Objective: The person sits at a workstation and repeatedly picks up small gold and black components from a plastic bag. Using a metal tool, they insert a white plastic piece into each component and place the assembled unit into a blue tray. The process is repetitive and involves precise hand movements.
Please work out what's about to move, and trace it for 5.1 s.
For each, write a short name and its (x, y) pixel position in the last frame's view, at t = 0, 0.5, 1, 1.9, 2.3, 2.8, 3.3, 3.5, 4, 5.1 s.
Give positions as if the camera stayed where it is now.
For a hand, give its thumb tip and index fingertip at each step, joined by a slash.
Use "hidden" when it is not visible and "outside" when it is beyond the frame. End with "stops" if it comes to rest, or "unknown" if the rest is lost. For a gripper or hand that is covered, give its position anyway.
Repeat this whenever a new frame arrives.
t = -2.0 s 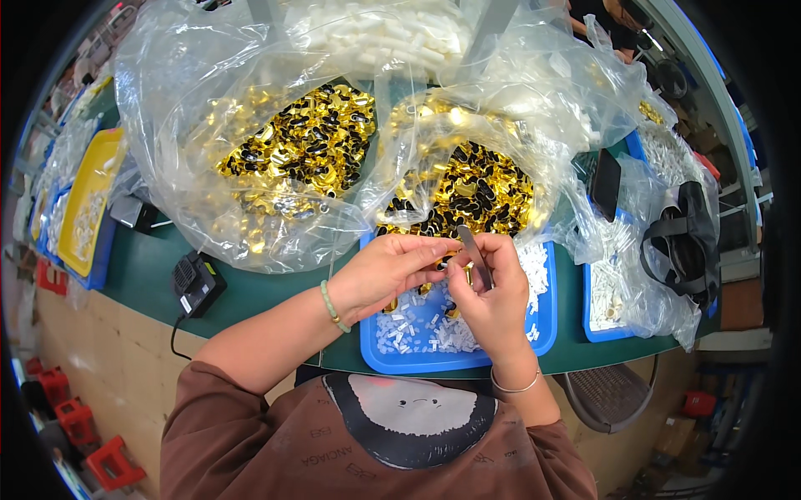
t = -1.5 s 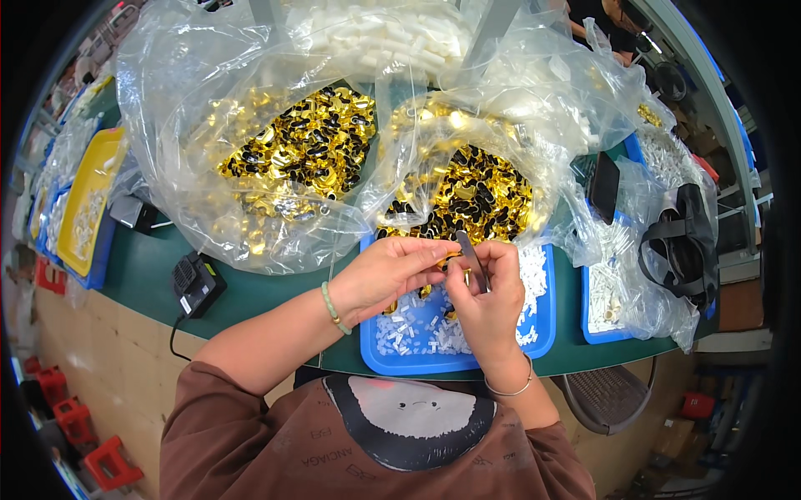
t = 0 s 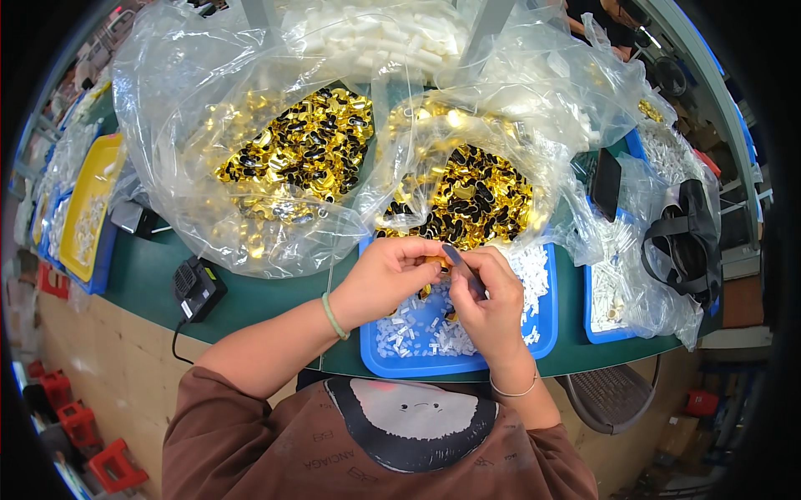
metal tweezers: (466, 271) (521, 282) (510, 265) (546, 293) (484, 291) (451, 291) (479, 272) (491, 261) (494, 254) (494, 254)
curved gold and black component: (443, 262) (442, 262) (433, 240) (345, 143) hidden hidden hidden hidden hidden hidden
curved gold and black component: (424, 291) (424, 291) (424, 291) (424, 291) (425, 291) (424, 291) (451, 265) (440, 254) (451, 251) (450, 259)
left hand: (439, 268)/(456, 255) (431, 263)/(452, 254) (424, 240)/(441, 228) (318, 150)/(348, 130) (400, 291)/(418, 280) (415, 301)/(426, 287) (436, 267)/(448, 256) (432, 239)/(447, 241) (440, 250)/(456, 241) (441, 264)/(452, 251)
right hand: (456, 273)/(457, 257) (514, 273)/(498, 278) (502, 263)/(498, 244) (522, 272)/(521, 265) (475, 289)/(467, 282) (451, 297)/(452, 288) (466, 278)/(472, 271) (461, 272)/(461, 269) (466, 264)/(464, 257) (466, 267)/(462, 265)

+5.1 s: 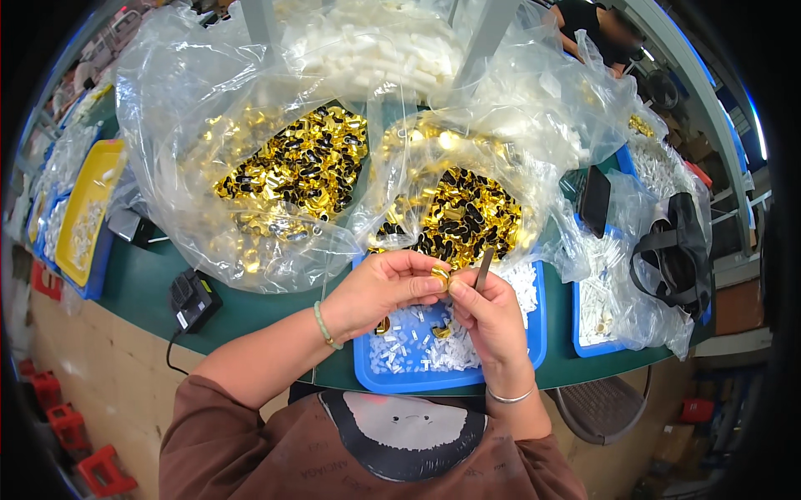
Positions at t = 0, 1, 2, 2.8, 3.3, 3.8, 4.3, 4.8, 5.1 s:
metal tweezers: (483, 272) (483, 282) (465, 292) (435, 311) (460, 302) (484, 289) (468, 286) (462, 284) (472, 281)
curved gold and black component: (441, 278) (442, 285) (428, 261) (427, 249) (432, 260) (445, 275) stops
left hand: (432, 282)/(443, 269) (435, 292)/(446, 278) (422, 268)/(431, 250) (413, 249)/(429, 237) (414, 259)/(431, 246) (429, 274)/(446, 262) (431, 280)/(447, 265) stops
right hand: (456, 285)/(452, 283) (451, 293)/(451, 288) (459, 303)/(461, 288) (435, 317)/(436, 308) (439, 305)/(441, 296) (460, 285)/(466, 275) (450, 285)/(458, 273) (451, 286)/(456, 278) (450, 286)/(458, 268)

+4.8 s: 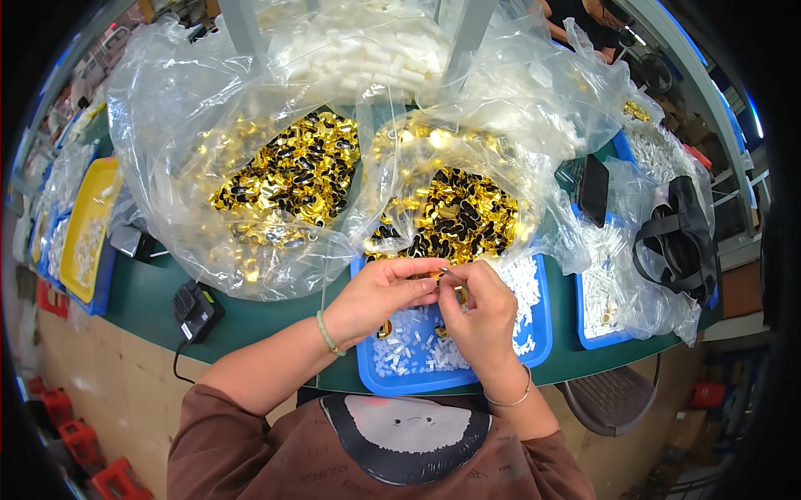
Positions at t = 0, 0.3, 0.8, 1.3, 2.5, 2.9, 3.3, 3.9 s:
metal tweezers: (459, 281) (470, 278) (465, 282) (464, 284) (460, 286) (461, 283) (492, 278) (444, 312)
curved gold and black component: (438, 275) (441, 275) (438, 277) (435, 278) (436, 277) (433, 276) (302, 157) hidden
left hand: (430, 281)/(445, 265) (430, 280)/(445, 263) (430, 280)/(440, 265) (430, 282)/(447, 272) (425, 280)/(444, 264) (426, 282)/(446, 266) (280, 175)/(311, 156) (392, 240)/(410, 233)
right hand: (449, 285)/(453, 275) (448, 285)/(455, 266) (443, 291)/(447, 268) (443, 291)/(443, 270) (445, 289)/(446, 267) (445, 288)/(448, 268) (471, 283)/(473, 266) (454, 325)/(458, 313)

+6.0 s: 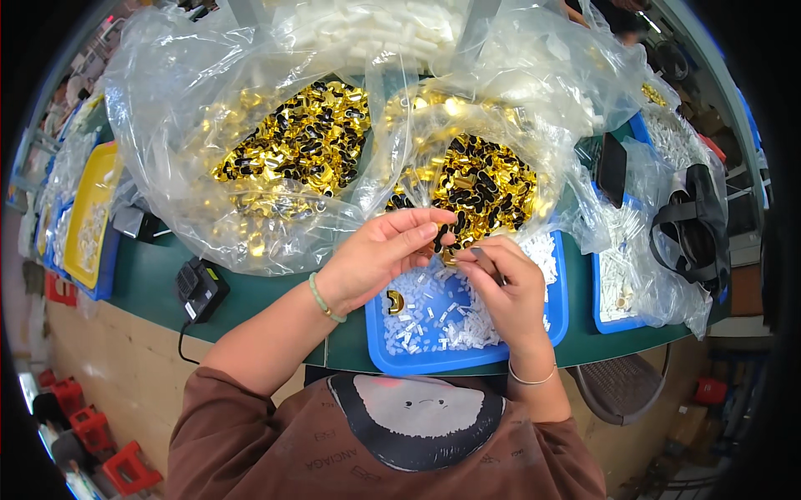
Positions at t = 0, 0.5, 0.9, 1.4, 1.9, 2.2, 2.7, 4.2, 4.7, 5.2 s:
metal tweezers: (486, 264) (493, 262) (481, 263) (480, 261) (477, 262) (478, 262) (463, 272) (484, 262) (502, 241) (493, 252)
curved gold and black component: (448, 237) (449, 250) (447, 254) (446, 255) (445, 256) (454, 255) (431, 258) (442, 227) (454, 247) (453, 249)
left hand: (429, 224)/(448, 216) (437, 238)/(457, 237) (440, 238)/(459, 240) (441, 241)/(459, 244) (436, 236)/(456, 238) (442, 253)/(458, 247) (438, 271)/(457, 255) (433, 234)/(447, 213) (443, 246)/(461, 234) (450, 253)/(458, 242)
right hand: (462, 271)/(462, 257) (464, 261)/(475, 238) (453, 264)/(469, 237) (454, 264)/(471, 243) (454, 268)/(459, 239) (458, 267)/(463, 243) (450, 278)/(450, 256) (467, 273)/(472, 266) (473, 253)/(470, 248) (471, 258)/(474, 250)

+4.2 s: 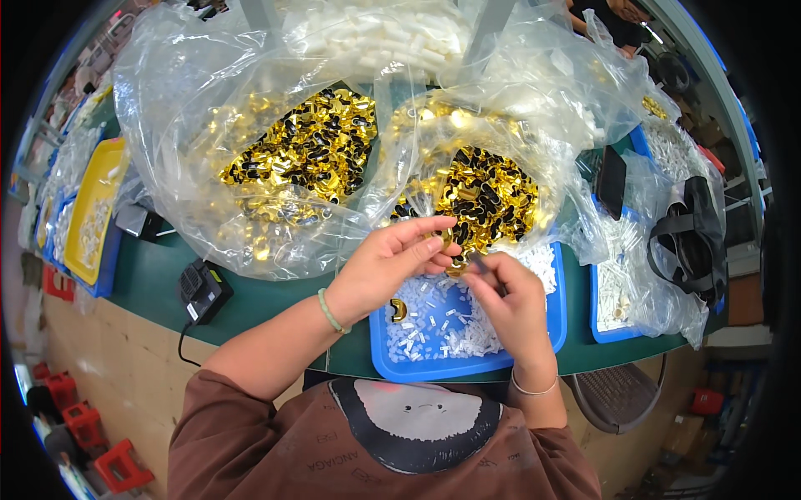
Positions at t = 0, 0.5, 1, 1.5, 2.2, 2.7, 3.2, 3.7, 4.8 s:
metal tweezers: (486, 272) (504, 252) (495, 263) (495, 275) (531, 268) (457, 301) (444, 292) (467, 282) (500, 284)
curved gold and black component: (446, 237) (456, 257) (456, 259) (457, 263) (350, 154) hidden hidden hidden hidden
curved gold and black component: (398, 310) (398, 310) (398, 310) (398, 310) (398, 310) (396, 311) (402, 280) (435, 235) (459, 268)
left hand: (437, 244)/(451, 224) (446, 256)/(463, 245) (453, 263)/(460, 252) (452, 270)/(456, 257) (315, 165)/(351, 159) (388, 326)/(405, 311) (405, 298)/(415, 283) (429, 235)/(449, 221) (452, 275)/(463, 258)
right hand: (468, 283)/(474, 277) (475, 264)/(472, 258) (473, 268)/(476, 261) (477, 268)/(483, 259) (507, 255)/(508, 243) (462, 313)/(466, 299) (446, 303)/(447, 288) (460, 286)/(465, 279) (477, 273)/(484, 264)

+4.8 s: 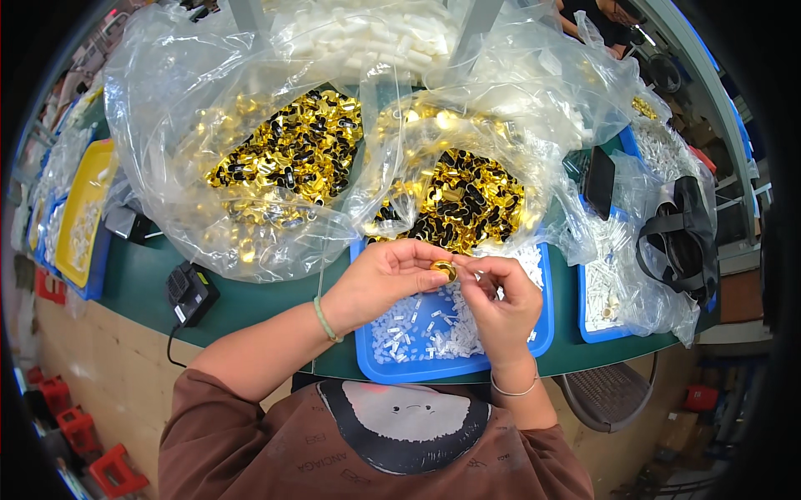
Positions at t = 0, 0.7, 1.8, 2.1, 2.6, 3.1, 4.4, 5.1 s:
metal tweezers: (486, 285) (458, 310) (481, 287) (488, 283) (484, 281) (484, 276) (476, 295) hidden
curved gold and black component: (444, 269) (441, 266) (443, 262) (442, 265) (442, 266) (443, 264) (430, 250) (431, 259)
left hand: (437, 276)/(449, 259) (440, 275)/(452, 259) (439, 268)/(448, 252) (438, 273)/(448, 253) (440, 278)/(449, 256) (439, 276)/(446, 255) (430, 264)/(431, 242) (435, 271)/(442, 246)
right hand: (463, 274)/(469, 265) (453, 284)/(461, 280) (462, 280)/(464, 259) (460, 278)/(462, 262) (462, 277)/(463, 262) (460, 272)/(463, 258) (459, 284)/(453, 254) (463, 284)/(446, 252)

